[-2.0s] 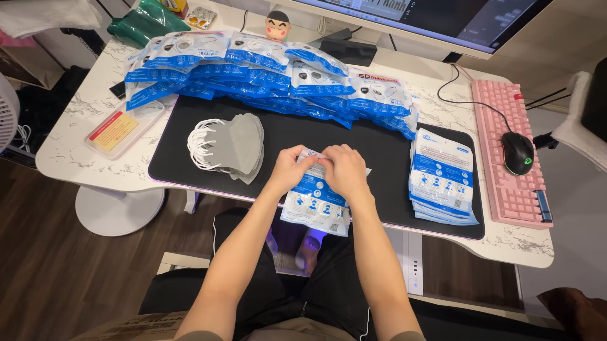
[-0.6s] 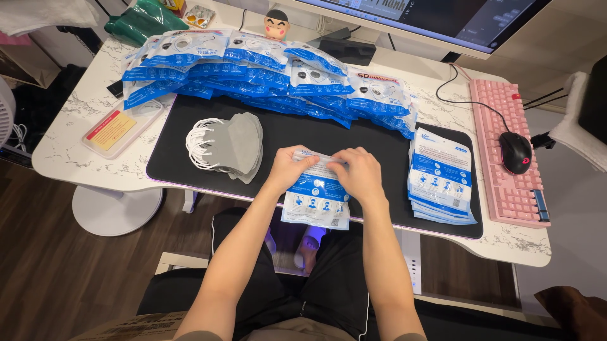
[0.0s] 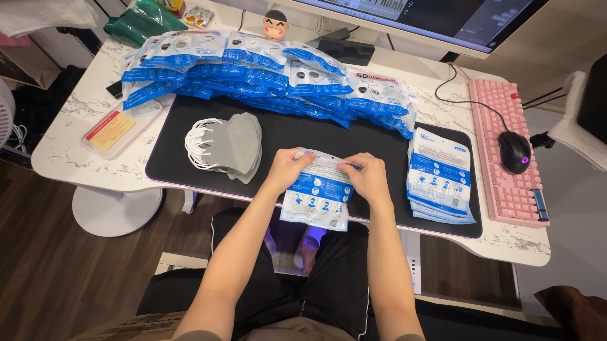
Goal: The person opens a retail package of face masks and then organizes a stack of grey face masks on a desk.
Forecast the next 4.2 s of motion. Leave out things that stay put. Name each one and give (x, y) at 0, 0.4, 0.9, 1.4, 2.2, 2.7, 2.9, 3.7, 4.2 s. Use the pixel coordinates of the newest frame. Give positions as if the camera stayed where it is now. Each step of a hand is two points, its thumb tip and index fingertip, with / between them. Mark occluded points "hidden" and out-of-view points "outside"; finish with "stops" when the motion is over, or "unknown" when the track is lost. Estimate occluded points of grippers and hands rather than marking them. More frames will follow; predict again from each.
blue and white mask package: (319, 191) (323, 180) (315, 159) (357, 136) (374, 88) stops
left hand: (318, 157)/(317, 162) (308, 144)/(311, 154) (284, 130)/(294, 136) (285, 132)/(297, 128) (295, 135)/(308, 136) (304, 142)/(311, 141) (317, 159)/(320, 152) (244, 123)/(232, 114) (236, 122)/(227, 116)
right hand: (340, 164)/(341, 163) (343, 164)/(353, 148) (342, 191)/(343, 171) (347, 159)/(366, 149) (367, 117)/(369, 81) (351, 159)/(351, 148) (346, 159)/(347, 148) (342, 161)/(340, 150) (341, 161)/(339, 151)

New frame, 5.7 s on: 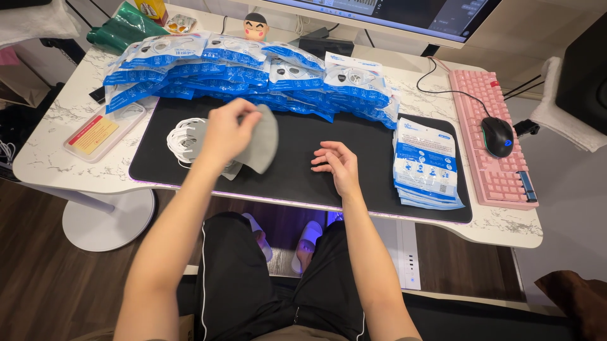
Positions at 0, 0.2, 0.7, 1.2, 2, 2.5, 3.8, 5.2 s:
grey face mask: (256, 139) (293, 153) (323, 166) (320, 164) (321, 163) (321, 162) (321, 163) (333, 165)
grey face mask: hidden hidden hidden hidden hidden hidden (223, 143) (323, 166)
left hand: (258, 113)/(257, 112) (298, 128)/(297, 126) (332, 145)/(329, 143) (313, 132)/(310, 129) (225, 125)/(224, 118) (226, 125)/(213, 119) (220, 124)/(214, 119) (328, 147)/(327, 140)
right hand: (326, 152)/(320, 144) (329, 152)/(318, 149) (322, 155)/(323, 163) (321, 153)/(323, 159) (321, 151)/(324, 156) stops

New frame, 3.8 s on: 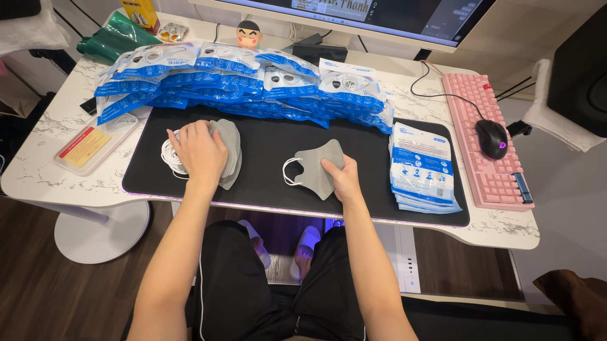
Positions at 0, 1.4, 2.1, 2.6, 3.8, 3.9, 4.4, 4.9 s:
grey face mask: (218, 152) (319, 172) (318, 172) hidden hidden hidden hidden hidden
left hand: (215, 132)/(208, 127) (324, 153)/(323, 146) (319, 151)/(320, 147) (239, 120)/(240, 118) (222, 130)/(210, 127) stops

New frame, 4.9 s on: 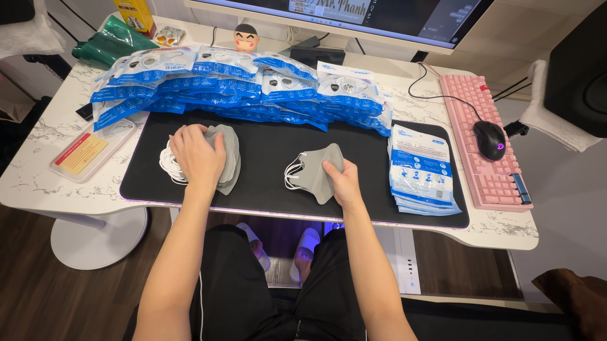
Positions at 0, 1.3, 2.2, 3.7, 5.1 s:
grey face mask: (319, 173) (317, 173) hidden (331, 174) (328, 173)
grey face mask: (218, 156) (221, 149) (321, 177) stops
left hand: (218, 135)/(204, 131) (211, 131)/(210, 124) (328, 154)/(328, 149) (324, 153)/(324, 149) (327, 152)/(323, 147)

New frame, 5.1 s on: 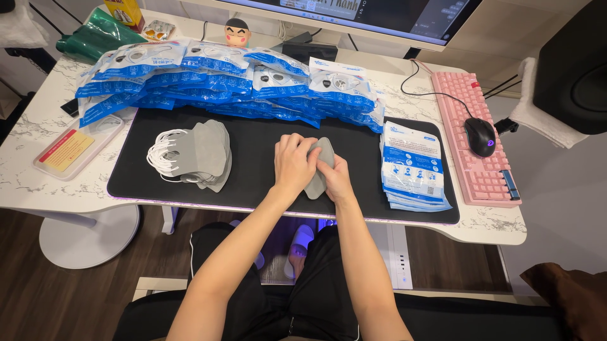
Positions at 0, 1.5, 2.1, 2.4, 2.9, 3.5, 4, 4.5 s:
grey face mask: hidden (210, 151) (208, 149) (210, 150) (216, 149) (309, 167) (318, 170) (315, 169)
left hand: (319, 149)/(315, 144) (202, 134)/(203, 127) (198, 136)/(192, 130) (199, 134)/(194, 126) (214, 126)/(214, 122) (314, 144)/(314, 139) (323, 148)/(320, 145) (322, 147)/(317, 140)
right hand: (313, 160)/(314, 160) (313, 158)/(313, 156) (314, 157)/(313, 156) (313, 158)/(313, 157) (314, 158)/(313, 156) (313, 156)/(313, 155) (330, 157)/(325, 157) (315, 163)/(316, 159)

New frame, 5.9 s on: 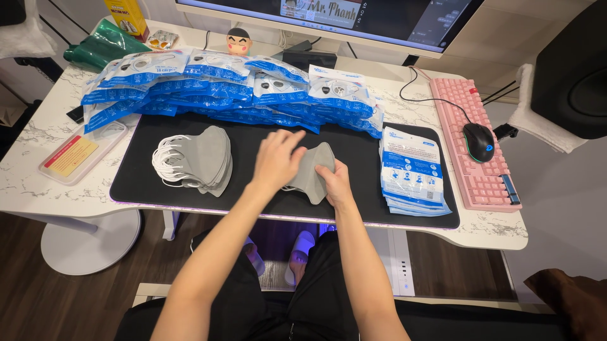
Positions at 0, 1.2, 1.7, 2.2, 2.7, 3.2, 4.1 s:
grey face mask: (205, 156) (205, 156) (210, 155) (212, 151) (226, 148) (278, 161) (316, 173)
left hand: (303, 149)/(304, 134) (208, 137)/(201, 135) (206, 137)/(201, 133) (205, 137)/(205, 135) (217, 134)/(216, 131) (277, 143)/(277, 131) (315, 154)/(316, 147)
right hand: (314, 166)/(314, 163) (314, 164)/(314, 162) (314, 165)/(314, 162) (314, 164)/(314, 161) (315, 164)/(314, 161) (315, 164)/(315, 162) (333, 152)/(320, 155)

